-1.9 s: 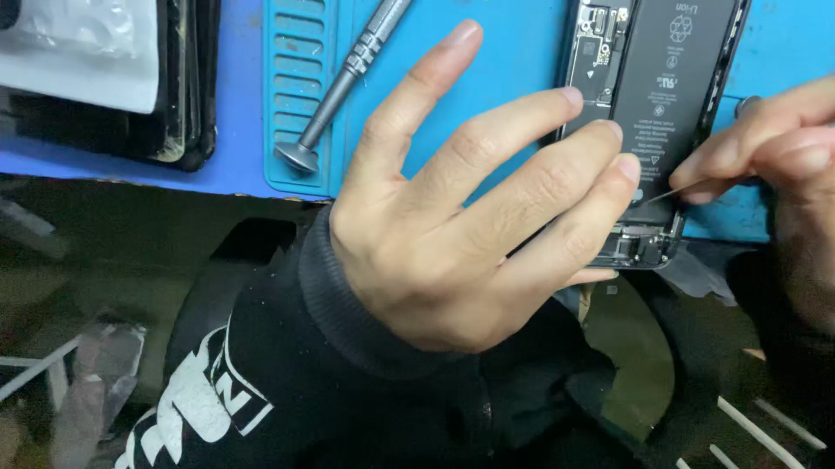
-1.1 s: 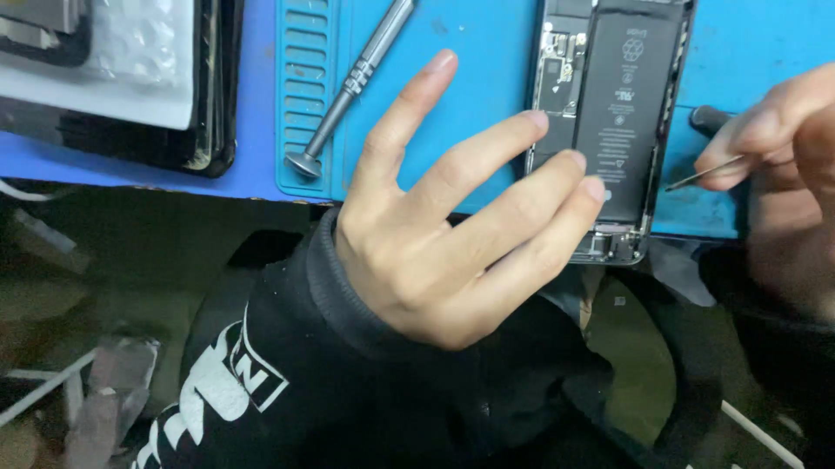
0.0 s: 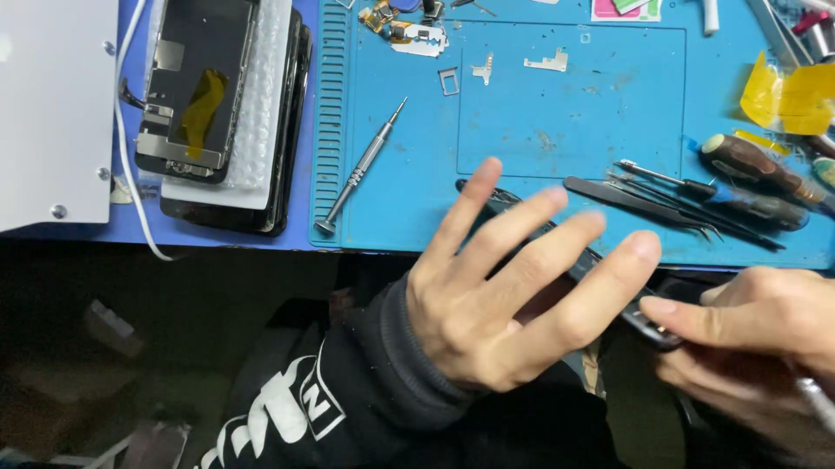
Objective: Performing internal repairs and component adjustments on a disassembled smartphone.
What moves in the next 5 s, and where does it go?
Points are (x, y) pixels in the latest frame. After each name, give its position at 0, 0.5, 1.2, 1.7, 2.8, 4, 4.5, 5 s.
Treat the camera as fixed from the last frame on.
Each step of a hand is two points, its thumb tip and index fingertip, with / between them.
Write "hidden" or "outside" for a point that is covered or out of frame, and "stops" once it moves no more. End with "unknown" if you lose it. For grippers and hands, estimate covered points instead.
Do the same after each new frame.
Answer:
opened smartphone body: (574, 264) (490, 281) (510, 251) (497, 231) (502, 236) (503, 236) (508, 237) (512, 237)
flat metal pry tool: (802, 380) (743, 249) (643, 231) (633, 262) (650, 279) (660, 282) (650, 280) (650, 278)
left hand: (601, 283)/(639, 244) (476, 301)/(466, 326) (487, 275)/(498, 279) (487, 239)/(478, 263) (491, 256)/(480, 275) (484, 247)/(478, 270) (486, 247)/(482, 271) (488, 249)/(484, 273)
right hand: (668, 349)/(649, 318) (726, 226)/(695, 228) (623, 223)/(635, 243) (624, 265)/(636, 267) (664, 275)/(642, 254) (679, 285)/(644, 267) (669, 281)/(629, 262) (664, 280)/(629, 259)

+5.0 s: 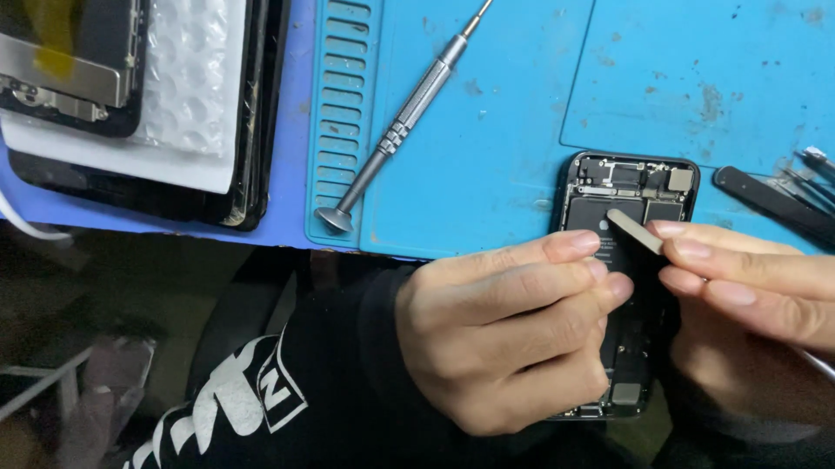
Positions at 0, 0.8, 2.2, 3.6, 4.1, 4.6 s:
opened smartphone body: (618, 285) (618, 288) (608, 289) (629, 311) (694, 326) (697, 322)
flat metal pry tool: (722, 288) (711, 295) (712, 290) hidden outside hidden
left hand: (572, 293)/(560, 332) (580, 299)/(558, 333) (570, 301)/(551, 332) (595, 317)/(602, 342) (680, 364)/(737, 351) (670, 359)/(737, 352)

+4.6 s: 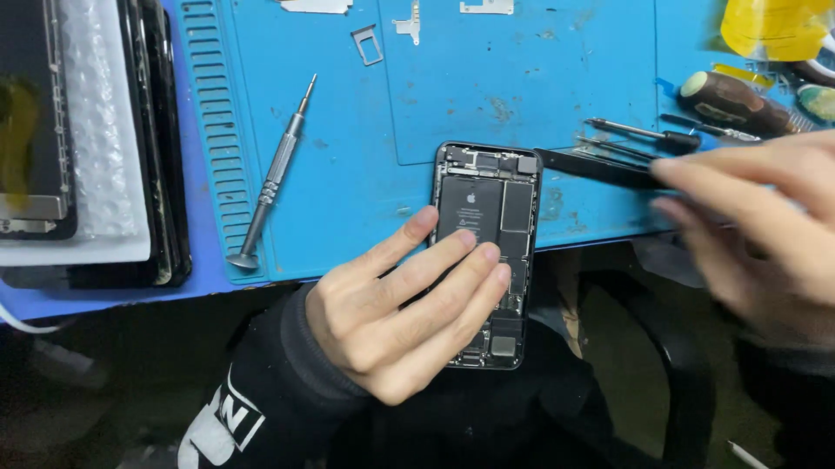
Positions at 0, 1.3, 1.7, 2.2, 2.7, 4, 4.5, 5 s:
opened smartphone body: (480, 255) (460, 246) (458, 239) (447, 232) (449, 234) (448, 246) stops
black curved tweezers: (620, 175) (627, 155) (608, 171) (570, 170) (571, 179) (565, 208) (589, 193) (540, 189)
left hand: (477, 287)/(503, 267) (443, 271)/(454, 261) (441, 261)/(449, 258) (432, 254)/(437, 254) (435, 255)/(439, 256) (428, 262)/(434, 261) (424, 261)/(437, 263) (426, 264)/(431, 265)
right hand: (643, 195)/(630, 167) (624, 168)/(632, 126) (601, 180)/(619, 159) (581, 184)/(578, 161) (587, 192)/(591, 169) (602, 203)/(599, 206) (636, 211)/(631, 209) (585, 206)/(592, 180)

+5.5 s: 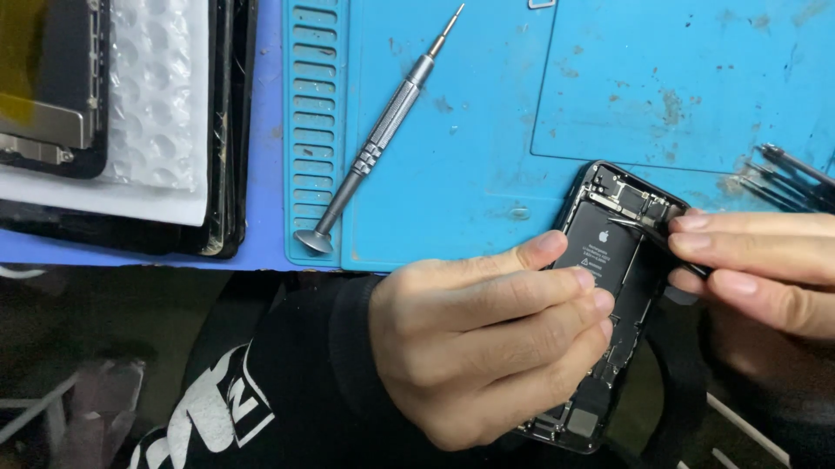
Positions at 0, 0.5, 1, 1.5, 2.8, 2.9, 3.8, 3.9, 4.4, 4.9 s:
opened smartphone body: (601, 305) (605, 317) (637, 332) (650, 325) (649, 306) (652, 307) (622, 251) (625, 251) (618, 248) (619, 246)
flat metal pry tool: hidden hidden hidden hidden hidden hidden (757, 246) (770, 265) (753, 268) (735, 272)
black curved tweezers: (724, 278) outside (798, 256) (761, 240) (734, 221) stops
left hand: (556, 310)/(576, 321) (564, 333)/(593, 336) (620, 364)/(651, 357) (632, 350)/(671, 346) (634, 340)/(656, 347) (629, 326)/(655, 326) (574, 251)/(580, 276) (562, 253)/(576, 273) (551, 250)/(569, 272) (548, 254)/(568, 266)
right hand: (723, 276)/(731, 276) (813, 272)/(799, 251) outside outside unknown

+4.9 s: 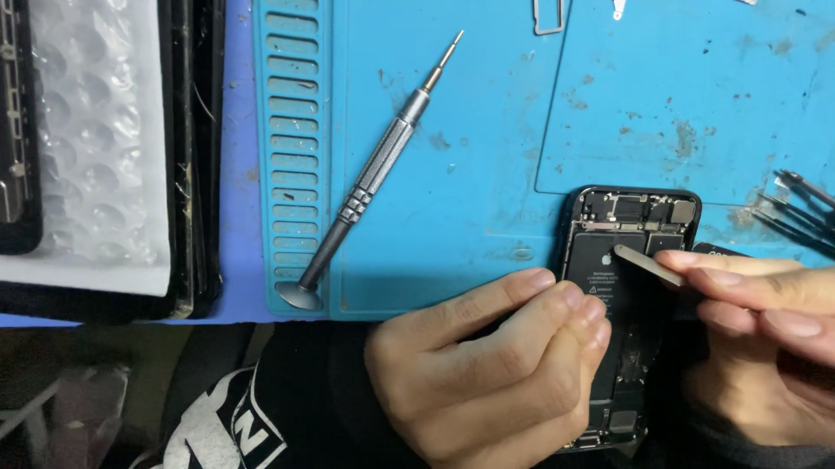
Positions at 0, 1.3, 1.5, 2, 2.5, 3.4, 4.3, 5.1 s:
opened smartphone body: (618, 319) (611, 333) (620, 339) (625, 358) stops
flat metal pry tool: (744, 310) (780, 295) (765, 298) (736, 301) (728, 304) (727, 300) (720, 292) (713, 295)
left hand: (537, 322)/(560, 336) (552, 335)/(558, 351) (559, 338)/(563, 354) (566, 359)/(586, 370) (569, 362)/(591, 363) (572, 356)/(604, 367) (564, 348)/(586, 358) (564, 348)/(586, 364)
right hand: (758, 298)/(727, 275) (805, 314)/(759, 291) (749, 297)/(735, 295) (769, 297)/(696, 265) (749, 303)/(680, 269) (749, 307)/(683, 269) (746, 308)/(700, 267) (730, 297)/(674, 257)

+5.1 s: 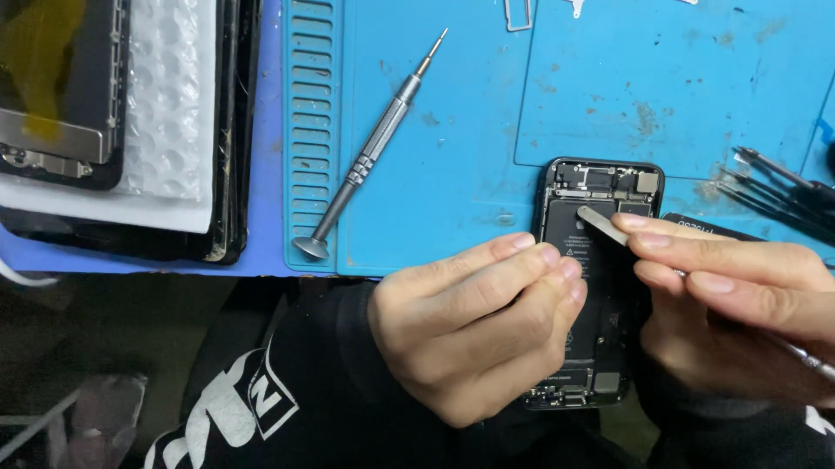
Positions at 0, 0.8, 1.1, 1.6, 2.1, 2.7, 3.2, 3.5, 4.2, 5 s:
flat metal pry tool: (694, 280) (698, 282) (696, 283) (693, 283) (700, 282) (742, 249) (719, 278) (708, 278) stops
left hand: (537, 281)/(555, 292) (535, 283)/(549, 299) (535, 281)/(547, 298) (537, 278)/(540, 299) (536, 279)/(548, 296) (522, 288)/(559, 287) (527, 299)/(550, 305) (532, 280)/(533, 306) (528, 288)/(529, 306) (528, 290)/(541, 306)
right hand: (708, 280)/(657, 248) (716, 281)/(657, 254) (720, 285)/(657, 259) (714, 282)/(657, 255) (690, 268)/(654, 244) (730, 263)/(767, 241) (756, 261)/(712, 242) (672, 278)/(683, 253) (747, 270)/(677, 254) (733, 282)/(667, 260)

